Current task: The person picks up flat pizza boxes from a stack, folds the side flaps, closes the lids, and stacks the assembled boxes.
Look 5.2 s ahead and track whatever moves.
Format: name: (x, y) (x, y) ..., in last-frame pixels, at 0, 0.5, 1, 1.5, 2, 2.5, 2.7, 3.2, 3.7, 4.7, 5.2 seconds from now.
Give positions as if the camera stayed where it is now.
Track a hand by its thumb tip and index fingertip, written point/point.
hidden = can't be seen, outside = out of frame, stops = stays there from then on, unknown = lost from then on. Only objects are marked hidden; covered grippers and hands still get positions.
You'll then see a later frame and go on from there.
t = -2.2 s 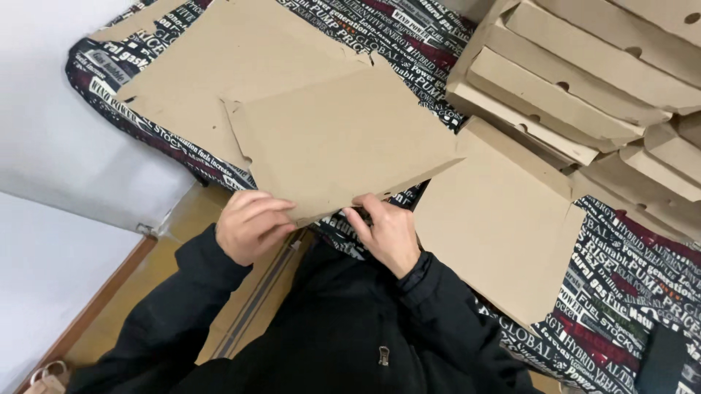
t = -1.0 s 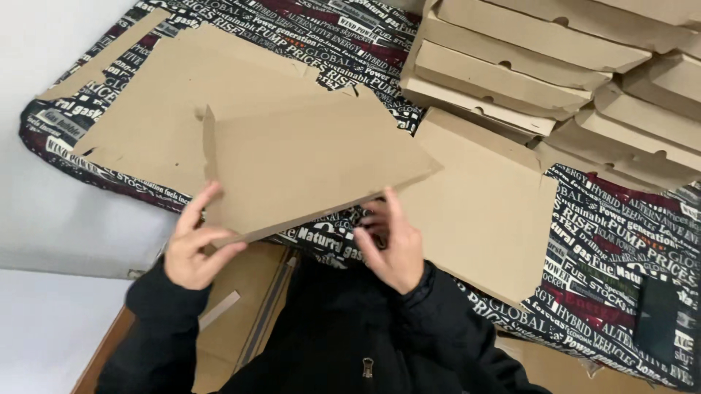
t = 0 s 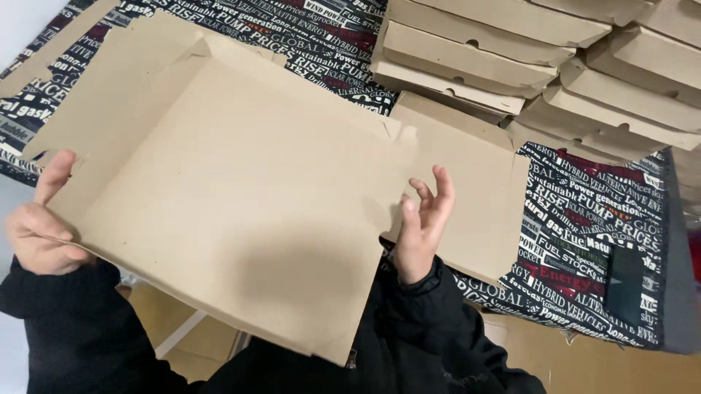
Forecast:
cardboard pizza box lid: (246, 197) (266, 211) (259, 216) (219, 133) (210, 141) (246, 142) (259, 152) (266, 160) (273, 158) (492, 149) (669, 220)
cardboard pizza box base tray: (458, 186) (458, 186) (458, 186) (458, 186) (458, 186) (458, 186) (458, 186) (458, 186) (458, 186) (444, 182) (437, 180)
left hand: (81, 253)/(65, 238) (103, 243)/(91, 225) (103, 243)/(93, 226) (82, 210)/(61, 213) (275, 225)/(253, 223) (107, 192)/(96, 171) (136, 190)/(130, 169) (158, 200)/(155, 189) (170, 206)/(168, 203) (347, 238)/(350, 241) (371, 239)/(377, 209)
right hand: (408, 200)/(439, 174) (440, 171)/(421, 156) (422, 169)/(400, 158) (424, 184)/(421, 158) (286, 251)/(283, 198) (325, 217)/(339, 209) (334, 226)/(346, 219) (345, 236)/(356, 230) (347, 236)/(358, 229) (607, 334)/(636, 265) outside

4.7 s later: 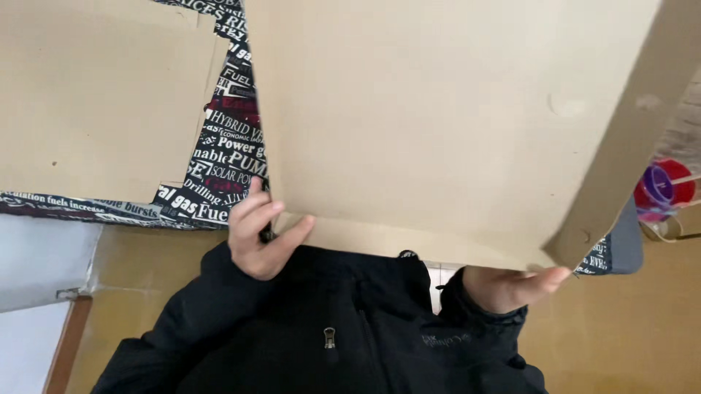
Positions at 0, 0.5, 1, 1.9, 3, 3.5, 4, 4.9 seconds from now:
cardboard pizza box lid: (449, 104) (619, 158) (674, 221) (569, 157) (416, 150) (418, 151) (414, 163) (472, 161)
cardboard pizza box base tray: (402, 144) (398, 143) (415, 149) (385, 134) hidden hidden hidden hidden
left hand: (309, 218)/(312, 220) (337, 213)/(340, 181) (321, 192)/(315, 194) (310, 195)/(297, 196) (341, 209)/(321, 154) (338, 238)/(336, 170) (342, 230)/(348, 194) (355, 226)/(349, 200)
right hand: (569, 278)/(592, 207) outside outside (670, 233)/(675, 213) (325, 211)/(334, 185) (378, 223)/(399, 189) (475, 242)/(474, 243) (546, 255)/(562, 232)

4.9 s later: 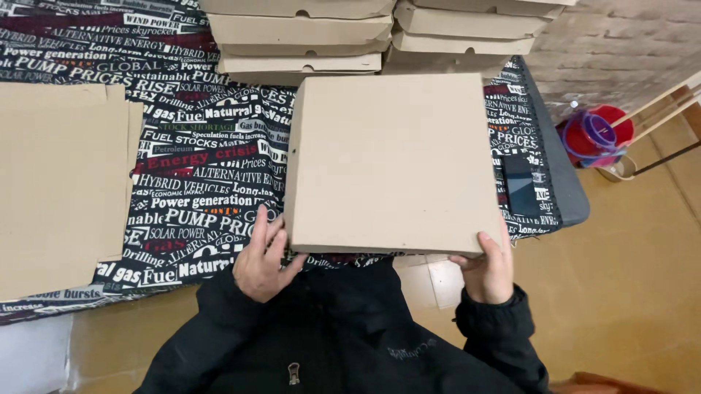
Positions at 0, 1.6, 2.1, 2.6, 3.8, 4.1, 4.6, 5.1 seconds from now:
cardboard pizza box lid: (394, 162) hidden outside outside outside outside outside outside
left hand: (303, 252)/(288, 229) (290, 240)/(279, 214) (368, 66)/(363, 16) outside outside outside outside (328, 83)/(331, 41)

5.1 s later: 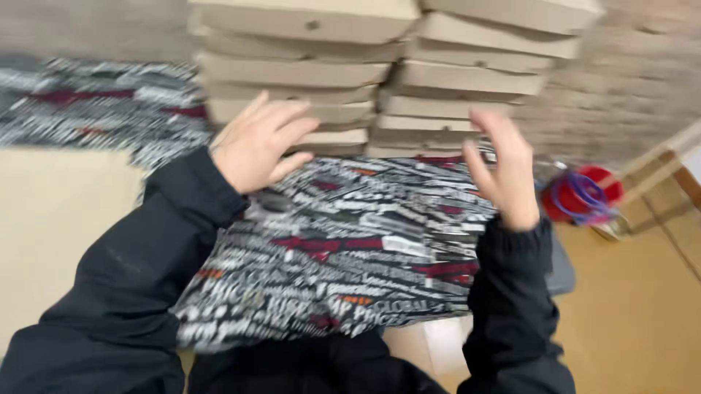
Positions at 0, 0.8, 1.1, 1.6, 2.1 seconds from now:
flat cardboard box blank: (49, 224) (49, 224) outside outside (8, 274)
left hand: (307, 155)/(311, 122) (84, 326)/(67, 313) (66, 344)/(56, 329) (45, 351)/(48, 339) (146, 313)/(156, 307)
right hand: (465, 145)/(468, 117) (359, 274)/(354, 261) (359, 274)/(354, 261) (358, 275)/(353, 262) (365, 269)/(361, 257)

